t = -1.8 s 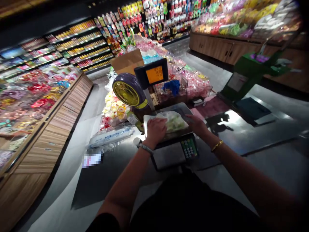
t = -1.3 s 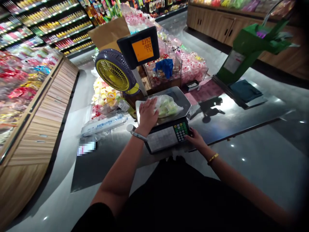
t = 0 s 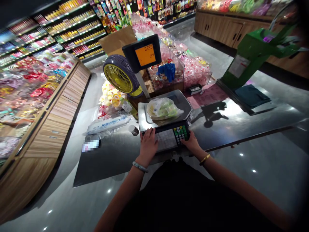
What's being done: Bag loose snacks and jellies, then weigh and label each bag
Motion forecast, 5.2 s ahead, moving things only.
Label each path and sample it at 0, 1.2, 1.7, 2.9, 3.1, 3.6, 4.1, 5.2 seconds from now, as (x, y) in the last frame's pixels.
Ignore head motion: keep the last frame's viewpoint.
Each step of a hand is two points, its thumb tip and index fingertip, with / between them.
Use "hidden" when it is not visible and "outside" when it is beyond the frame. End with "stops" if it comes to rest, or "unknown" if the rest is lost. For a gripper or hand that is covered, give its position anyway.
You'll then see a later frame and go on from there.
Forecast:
clear bag of green jellies: (164, 109) (164, 109) (164, 109) (164, 109) (166, 108) (162, 109) (161, 114) (145, 138)
small white price label: hidden hidden hidden (192, 118) (189, 112) (190, 113) (184, 111) hidden
left hand: (156, 140)/(155, 129) (156, 137)/(156, 127) (166, 135)/(164, 125) (173, 123)/(173, 118) (161, 112)/(154, 103) (154, 107)/(153, 107) (150, 112)/(149, 113) (145, 133)/(138, 131)
right hand: (181, 140)/(187, 131) (178, 140)/(184, 131) (186, 134)/(186, 132) (193, 116)/(195, 119) (188, 110)/(191, 113) (188, 107)/(191, 111) (183, 112)/(188, 113) (145, 130)/(148, 131)

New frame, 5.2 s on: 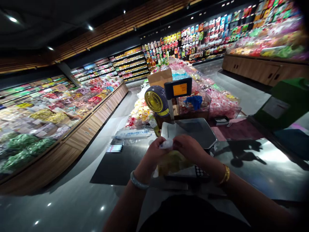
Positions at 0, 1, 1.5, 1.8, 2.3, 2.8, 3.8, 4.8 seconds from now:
clear bag of green jellies: (170, 153) (119, 178) (114, 231) outside outside outside outside outside
small white price label: hidden hidden (93, 212) (106, 219) outside hidden hidden hidden
left hand: (174, 148)/(167, 145) (78, 188)/(86, 180) outside/(71, 228) outside outside outside unknown
right hand: (172, 146)/(174, 147) (110, 164)/(113, 166) (79, 225)/(88, 211) (92, 226)/(91, 227) outside outside unknown

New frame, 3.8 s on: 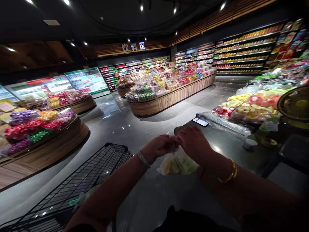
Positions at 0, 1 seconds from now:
clear bag of green jellies: (178, 161) (161, 153)
left hand: (179, 139)/(178, 140) (151, 134)/(155, 134)
right hand: (178, 139)/(180, 142) (153, 132)/(153, 133)

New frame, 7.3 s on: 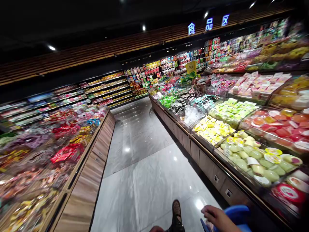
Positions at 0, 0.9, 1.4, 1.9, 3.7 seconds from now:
thin clear plastic bag: (191, 115) (191, 115) (191, 114) (191, 109) (176, 120)
right hand: (202, 215)/(202, 217) (189, 114)/(189, 115) (194, 109)/(193, 112) (198, 105)/(195, 107) (186, 118)/(187, 118)

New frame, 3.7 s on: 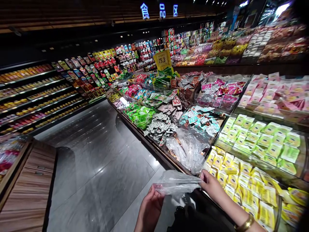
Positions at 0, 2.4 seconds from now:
thin clear plastic bag: (178, 184) (184, 138)
left hand: (158, 183)/(159, 186) (176, 127)/(179, 126)
right hand: (199, 182)/(201, 181) (206, 105)/(205, 107)

